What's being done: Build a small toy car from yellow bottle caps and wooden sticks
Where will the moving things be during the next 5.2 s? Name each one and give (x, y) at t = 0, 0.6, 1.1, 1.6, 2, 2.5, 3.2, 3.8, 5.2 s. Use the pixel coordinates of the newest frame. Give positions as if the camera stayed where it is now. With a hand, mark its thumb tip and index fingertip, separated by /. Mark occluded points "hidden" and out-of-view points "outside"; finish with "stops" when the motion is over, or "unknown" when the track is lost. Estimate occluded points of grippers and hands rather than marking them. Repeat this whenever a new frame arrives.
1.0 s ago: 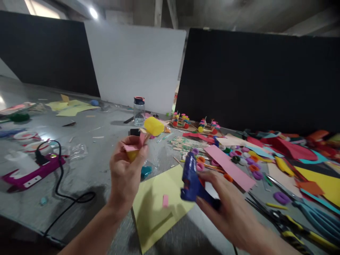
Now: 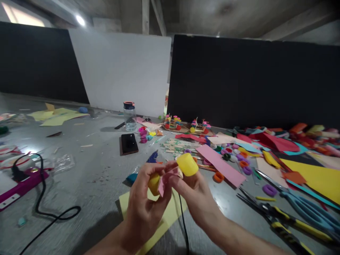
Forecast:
toy car chassis with yellow caps and pink strip: (171, 174) (173, 178) (171, 174) (195, 189) (187, 217) (184, 217) (182, 215) (181, 215) (213, 205)
left hand: (169, 183)/(166, 170) (167, 185)/(170, 172) (169, 180)/(163, 167) (173, 184)/(188, 182) (194, 202)/(200, 219) (192, 202)/(193, 221) (192, 203)/(192, 223) (192, 209)/(192, 225) (190, 199)/(189, 175)
right hand: (172, 177)/(170, 168) (172, 175)/(170, 170) (185, 177)/(183, 161) (213, 177)/(203, 164) (204, 194)/(191, 181) (201, 195)/(189, 182) (199, 196)/(189, 183) (198, 196)/(188, 184) (236, 226)/(236, 218)

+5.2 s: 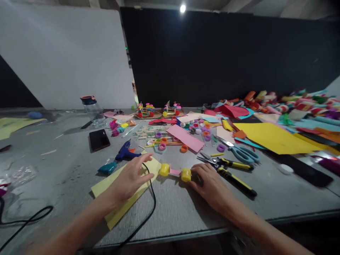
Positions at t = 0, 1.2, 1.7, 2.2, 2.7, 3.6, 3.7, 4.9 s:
toy car chassis with yellow caps and pink strip: (175, 172) (174, 171) (175, 164) stops
left hand: (152, 173)/(152, 155) (139, 173)/(139, 161) (147, 170)/(155, 166) unknown
right hand: (190, 181)/(189, 175) (187, 177)/(188, 170) (191, 161)/(190, 152) (194, 156)/(195, 156) (193, 163)/(191, 158) (201, 147)/(202, 145) (200, 147)/(200, 145) (176, 173)/(178, 178)

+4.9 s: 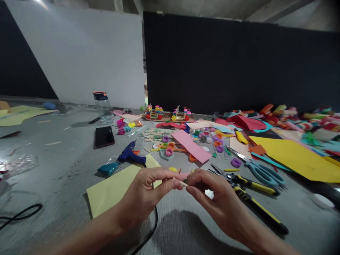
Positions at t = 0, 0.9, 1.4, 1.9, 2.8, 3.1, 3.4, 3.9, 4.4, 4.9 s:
short wooden stick: (182, 183) (172, 192) (175, 189) (176, 191) (179, 189) (182, 190) (180, 194) (135, 142) (134, 142) (167, 175)
left hand: (177, 181)/(183, 186) (169, 189)/(174, 197) (174, 188)/(173, 196) (177, 190)/(176, 198) (178, 191)/(174, 204) (178, 196)/(175, 207) (178, 201)/(179, 212) (141, 145)/(144, 145) (140, 145)/(142, 147) (170, 176)/(174, 185)
right hand: (187, 186)/(189, 193) (199, 178)/(194, 170) (184, 194)/(184, 196) (180, 192)/(184, 198) (181, 191)/(184, 200) (183, 190)/(182, 195) (185, 192)/(184, 199) (148, 146)/(152, 146) (144, 141)/(151, 145) (165, 172)/(173, 175)

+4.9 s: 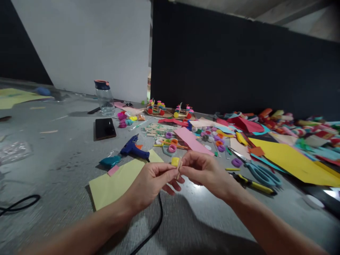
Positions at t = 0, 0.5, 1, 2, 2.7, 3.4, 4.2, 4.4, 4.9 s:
long pink paper sheet: (192, 141) (192, 141) (192, 141) (192, 141) (192, 140) (190, 116) (177, 127) stops
short wooden stick: (177, 171) (185, 179) (186, 178) (187, 182) (187, 188) (188, 182) (188, 182) (188, 182) (176, 163)
short wooden stick: (180, 166) (186, 183) (188, 185) hidden hidden hidden hidden hidden hidden
left hand: (180, 171)/(183, 180) (190, 183)/(193, 198) (191, 188)/(191, 198) (191, 189)/(191, 196) (187, 189)/(186, 198) (188, 184)/(186, 193) (187, 182)/(186, 191) (187, 183)/(185, 192) (181, 167)/(181, 176)
right hand: (177, 167)/(184, 171) (186, 177)/(189, 181) (188, 175)/(193, 184) (229, 147)/(228, 148) (197, 143)/(200, 140) (193, 116)/(195, 113) (192, 137)/(193, 135) (193, 135)/(194, 132) (191, 154)/(191, 158)

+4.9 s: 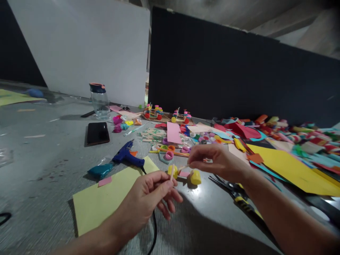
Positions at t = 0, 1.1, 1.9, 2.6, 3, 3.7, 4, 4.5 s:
short wooden stick: (172, 174) (187, 193) (184, 189) (182, 186) (181, 181) (176, 183) stops
short wooden stick: (184, 168) (189, 209) (187, 195) (186, 186) (184, 186) (192, 191) stops
yellow and black pliers: (235, 192) (235, 192) (235, 192) (242, 193) (246, 195) (217, 215) (216, 215) (214, 216)
left hand: (178, 180)/(178, 189) (191, 205)/(197, 222) (193, 201)/(190, 211) (185, 191)/(186, 197) (185, 192)/(179, 197) (188, 195)/(180, 197) (187, 195)/(181, 200) (186, 192)/(180, 201)
right hand: (189, 164)/(189, 167) (187, 194)/(191, 202) (184, 191)/(187, 193) (259, 205)/(247, 193) (265, 205)/(251, 198) (233, 241)/(216, 206) (232, 244)/(212, 204) (230, 245)/(210, 212)

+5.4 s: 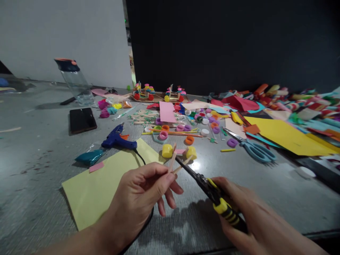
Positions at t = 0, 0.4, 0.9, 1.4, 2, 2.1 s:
yellow and black pliers: (210, 189) (207, 190) (206, 192) (201, 189) stops
left hand: (176, 176)/(180, 187) (173, 173)/(174, 192) (171, 178)/(169, 199) (171, 178)/(169, 188) (170, 178)/(168, 201) (171, 177)/(168, 201)
right hand: (224, 213)/(209, 198) (219, 215)/(201, 197) (216, 217)/(202, 205) (227, 230)/(206, 202) (219, 222)/(197, 191) (218, 221)/(197, 189)

